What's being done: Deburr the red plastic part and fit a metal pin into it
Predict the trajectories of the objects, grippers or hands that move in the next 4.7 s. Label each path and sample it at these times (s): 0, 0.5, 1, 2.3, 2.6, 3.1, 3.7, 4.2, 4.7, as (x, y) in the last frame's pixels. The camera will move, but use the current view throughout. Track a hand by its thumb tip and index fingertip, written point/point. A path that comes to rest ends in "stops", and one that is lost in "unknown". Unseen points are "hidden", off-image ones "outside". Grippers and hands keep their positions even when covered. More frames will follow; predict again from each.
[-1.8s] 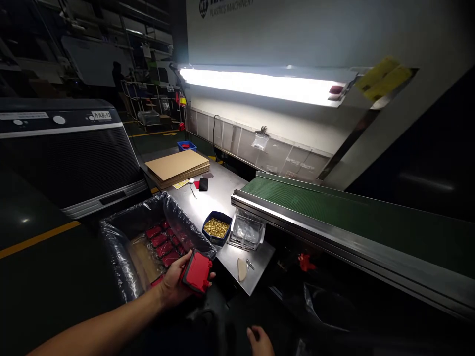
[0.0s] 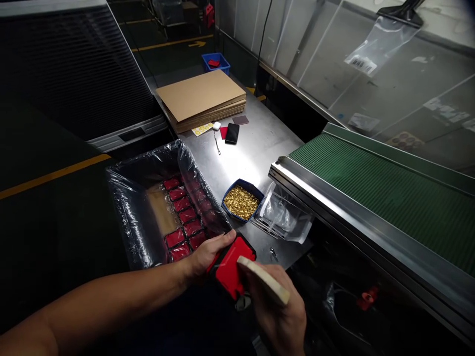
red and black plastic housing: (234, 267) (227, 264) (222, 259) (217, 258) (217, 255) (244, 261) (268, 292) (262, 296) (261, 338)
flat beige scraper: (263, 279) (255, 275) (274, 281) (259, 261) (261, 252) stops
left hand: (236, 232)/(245, 253) (228, 230)/(240, 251) (217, 223)/(239, 237) (209, 223)/(230, 234) (207, 222)/(228, 230) (231, 291)/(238, 234) (255, 305)/(282, 273) (249, 343)/(278, 273) outside/(286, 306)
right hand: (251, 285)/(249, 271) (246, 283)/(243, 270) (262, 275)/(266, 279) (255, 255)/(264, 255) (259, 253)/(268, 254) (264, 272)/(252, 259) (275, 309)/(288, 277) (269, 316)/(275, 286) (300, 344)/(281, 312)

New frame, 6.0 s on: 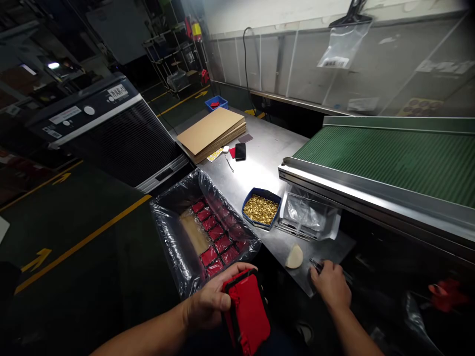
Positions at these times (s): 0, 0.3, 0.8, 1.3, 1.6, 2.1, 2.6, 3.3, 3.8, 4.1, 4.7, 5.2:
red and black plastic housing: (247, 312) (242, 322) (219, 313) (246, 312) (245, 316) (241, 318) (243, 320) (245, 316) (250, 317) (246, 319) (245, 324) (245, 325)
small metal clippers: (316, 264) (316, 260) (318, 270) (279, 278) (249, 291) (241, 289) (240, 287) (242, 288) (253, 279) (240, 281) (246, 283) (243, 287)
left hand: (228, 305)/(254, 268) (233, 309)/(252, 284) (226, 276)/(223, 284) (235, 257)/(260, 275) (231, 253)/(261, 271) (230, 254)/(261, 272) (233, 257)/(263, 276) (231, 254)/(261, 270) (231, 256)/(262, 272) (233, 254)/(265, 272) (237, 257)/(265, 285) (239, 258)/(272, 287)
right hand: (315, 265)/(323, 265) (315, 260)/(320, 264) (315, 275)/(318, 273) (283, 288)/(284, 277) (252, 305)/(250, 289) (245, 301)/(242, 293) (249, 297)/(244, 295) (246, 298)/(244, 294) (259, 297)/(254, 284) (252, 293)/(245, 278) (259, 297)/(250, 282) (257, 299)/(246, 284)

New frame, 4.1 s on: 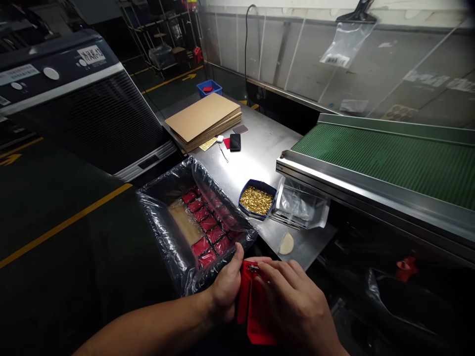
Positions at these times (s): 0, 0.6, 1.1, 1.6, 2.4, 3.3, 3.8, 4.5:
red and black plastic housing: (255, 304) (256, 308) (256, 309) (255, 310) (262, 310) (298, 292) (297, 297) (305, 283)
small metal clippers: (255, 268) (262, 270) (257, 274) (260, 275) (277, 271) (324, 264) (314, 261) (341, 263)
left hand: (238, 243)/(269, 259) (242, 246)/(273, 271) (245, 247)/(281, 272) (244, 246)/(277, 270) (244, 248)/(276, 272) (283, 294)/(288, 261) (316, 330)/(292, 281) (301, 309)/(290, 275)
right hand: (264, 279)/(257, 266) (272, 282)/(262, 269) (270, 284)/(259, 271) (265, 285)/(261, 273) (283, 287)/(277, 273) (337, 263)/(313, 265) (325, 258)/(310, 275) (352, 269)/(321, 269)

